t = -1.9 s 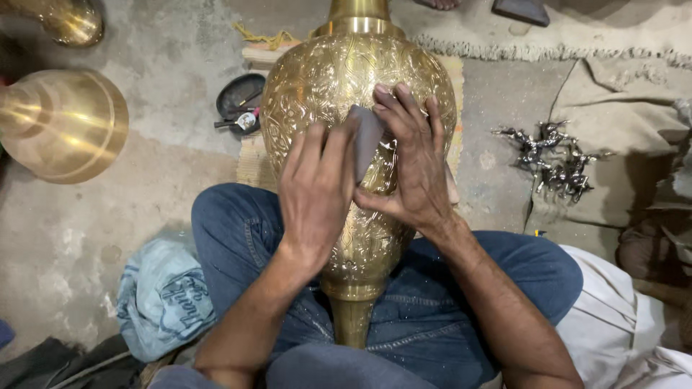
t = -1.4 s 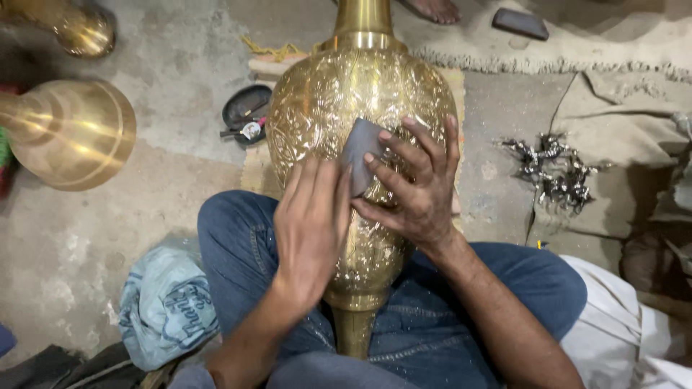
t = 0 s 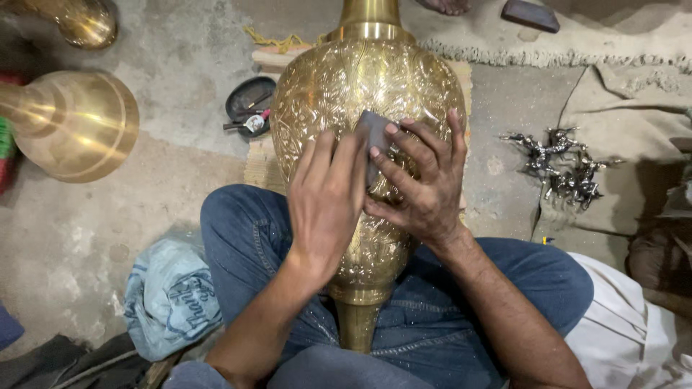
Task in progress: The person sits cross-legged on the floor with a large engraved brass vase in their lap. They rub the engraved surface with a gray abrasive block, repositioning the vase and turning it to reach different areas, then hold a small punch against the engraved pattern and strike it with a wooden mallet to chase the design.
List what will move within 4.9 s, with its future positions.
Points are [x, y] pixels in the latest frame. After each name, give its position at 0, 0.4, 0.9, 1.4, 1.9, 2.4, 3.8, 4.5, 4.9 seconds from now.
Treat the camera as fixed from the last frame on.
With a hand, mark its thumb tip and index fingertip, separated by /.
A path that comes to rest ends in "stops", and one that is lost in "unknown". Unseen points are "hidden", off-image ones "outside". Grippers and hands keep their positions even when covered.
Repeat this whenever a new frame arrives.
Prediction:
left hand: [356, 160]/[353, 143] [352, 173]/[348, 156] [354, 167]/[350, 151] [350, 169]/[345, 152] [350, 166]/[346, 150] [351, 162]/[347, 146] [350, 177]/[345, 159] [338, 171]/[346, 162] [351, 176]/[360, 168]
right hand: [353, 198]/[373, 153] [354, 198]/[373, 152] [354, 194]/[373, 153] [355, 199]/[373, 155] [353, 199]/[372, 155] [354, 197]/[372, 153] [352, 197]/[373, 152] [361, 184]/[366, 158] [367, 176]/[364, 163]

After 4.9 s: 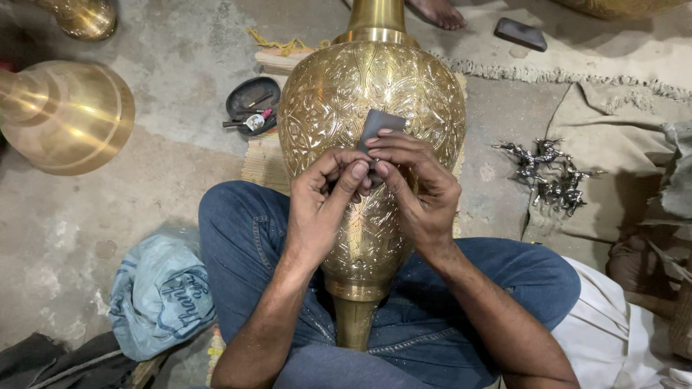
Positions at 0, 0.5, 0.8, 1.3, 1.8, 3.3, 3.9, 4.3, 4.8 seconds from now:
small steel punch: [359, 165] [360, 166] [360, 167] [346, 177] [331, 175] hidden hidden hidden hidden
left hand: [363, 169]/[370, 163] [366, 172]/[370, 166] [367, 174]/[368, 166] [367, 177]/[363, 162] [347, 171]/[349, 154] [343, 179]/[356, 151] [356, 154]/[361, 131] [358, 157]/[361, 131] [354, 163]/[359, 139]
right hand: [378, 170]/[376, 157] [380, 170]/[380, 158] [379, 168]/[378, 157] [379, 168]/[378, 157] [357, 196]/[372, 146] [342, 192]/[389, 111] stops

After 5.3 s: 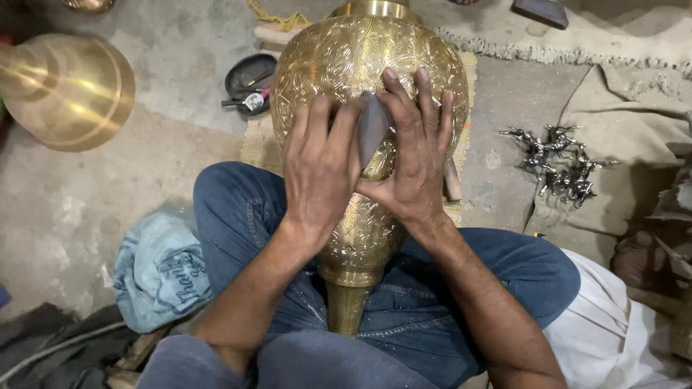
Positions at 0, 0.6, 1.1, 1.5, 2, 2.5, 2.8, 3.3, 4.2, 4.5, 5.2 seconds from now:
left hand: [347, 139]/[349, 110] [336, 148]/[342, 123] [344, 136]/[349, 110] [344, 135]/[346, 111] [336, 148]/[340, 123] [345, 126]/[347, 110] [344, 145]/[345, 129] [351, 138]/[350, 121] [347, 151]/[345, 133] [360, 137]/[356, 120] [344, 157]/[340, 140]

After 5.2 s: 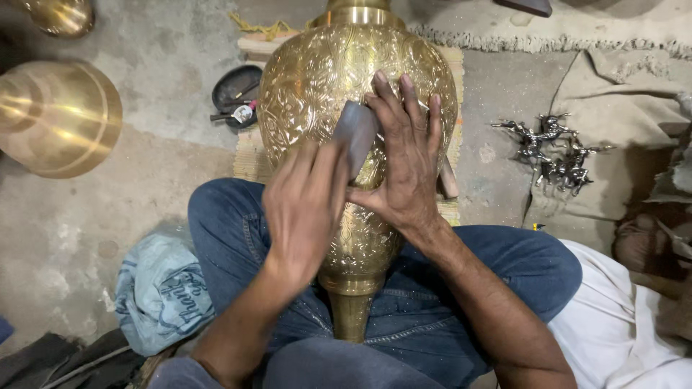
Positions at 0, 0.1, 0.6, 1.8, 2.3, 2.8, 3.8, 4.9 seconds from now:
left hand: [336, 168]/[330, 152] [339, 164]/[333, 147] [340, 162]/[335, 144] [343, 149]/[336, 133] [342, 149]/[338, 136] [339, 155]/[332, 142] [346, 116]/[334, 92] [281, 178]/[263, 161]
right hand: [324, 190]/[375, 96] [324, 191]/[374, 97] [325, 191]/[374, 96] [324, 191]/[373, 95] [323, 193]/[373, 98] [325, 192]/[375, 98] [323, 185]/[373, 98] [460, 102]/[449, 113]

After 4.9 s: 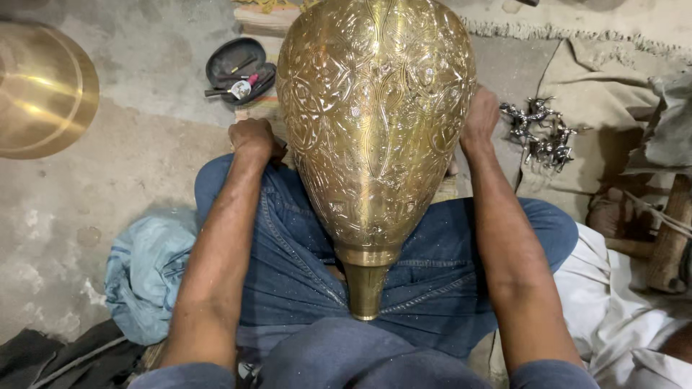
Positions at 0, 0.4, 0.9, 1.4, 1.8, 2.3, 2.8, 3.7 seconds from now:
large engraved brass vase: [374, 119] [374, 119] [374, 119] [369, 115] [367, 117] [371, 112] [373, 113] [369, 173]
wooden stick mallet: hidden hidden [517, 48] [500, 46] [480, 47] [498, 46] [494, 53] [504, 173]
left hand: [284, 156]/[264, 139] [291, 160]/[269, 141] [264, 84]/[262, 81] [271, 77]/[280, 74] [289, 75]/[296, 65] [291, 72]/[308, 65] [275, 67]/[279, 60] [347, 186]/[347, 175]
right hand: [467, 80]/[455, 91] [425, 117]/[432, 117] [490, 66]/[514, 67] [478, 61]/[473, 65] [467, 56]/[456, 60] [481, 57]/[471, 65] [482, 59]/[472, 58] [465, 194]/[477, 188]

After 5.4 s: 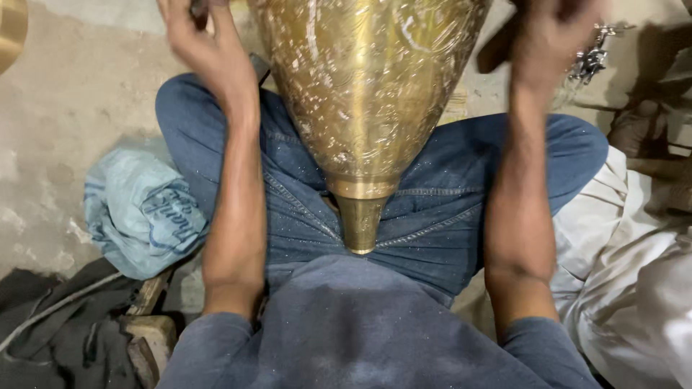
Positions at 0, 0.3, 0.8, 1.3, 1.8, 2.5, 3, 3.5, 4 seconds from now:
small steel punch: [199, 9] [323, 86] [359, 82] [367, 87] hidden hidden hidden [369, 79] hidden
wooden stick mallet: [514, 32] [473, 77] [449, 41] hidden hidden hidden hidden hidden hidden
left hand: outside [336, 93]/[323, 62] [368, 96]/[351, 60] [374, 96]/[363, 59] [370, 97]/[365, 71] [372, 98]/[364, 76] [370, 100]/[361, 76] [370, 94]/[359, 58] [373, 101]/[363, 77]
right hand: outside [454, 104]/[486, 84] [491, 74]/[495, 34] unknown

